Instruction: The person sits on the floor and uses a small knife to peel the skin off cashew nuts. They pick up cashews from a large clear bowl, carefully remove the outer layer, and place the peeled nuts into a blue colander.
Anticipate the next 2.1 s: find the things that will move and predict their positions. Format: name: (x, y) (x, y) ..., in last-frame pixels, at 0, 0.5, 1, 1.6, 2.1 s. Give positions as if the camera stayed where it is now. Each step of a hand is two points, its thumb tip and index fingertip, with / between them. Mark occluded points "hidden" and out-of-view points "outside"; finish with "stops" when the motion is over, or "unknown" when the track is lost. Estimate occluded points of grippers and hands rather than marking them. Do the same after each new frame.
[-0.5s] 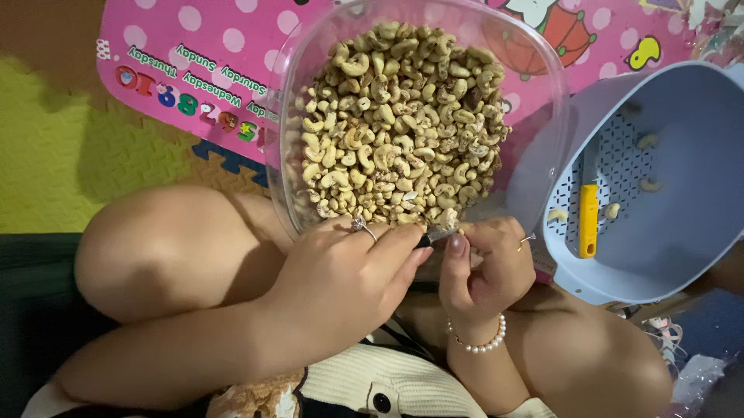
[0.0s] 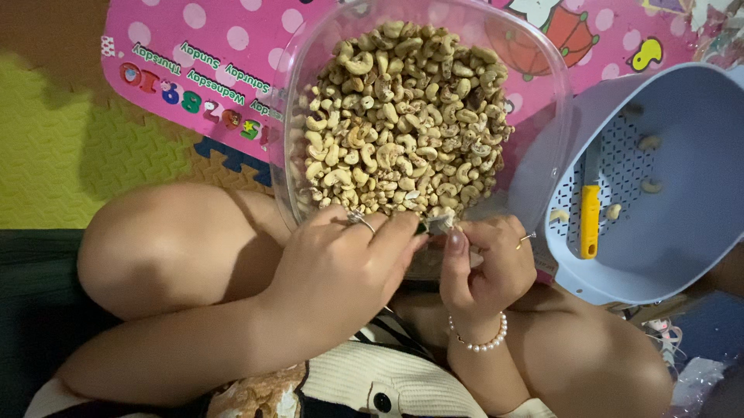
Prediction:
small black-handled knife: (427, 228) (426, 228) (425, 230) (425, 226) (438, 243)
left hand: (423, 240)/(404, 242) (423, 237)/(409, 228) (416, 239)/(401, 237) (420, 237)/(403, 234) (430, 254)/(421, 240)
right hand: (459, 230)/(458, 235) (462, 231)/(459, 232) (456, 229)/(452, 232) (460, 231)/(455, 233) (473, 237)/(465, 237)

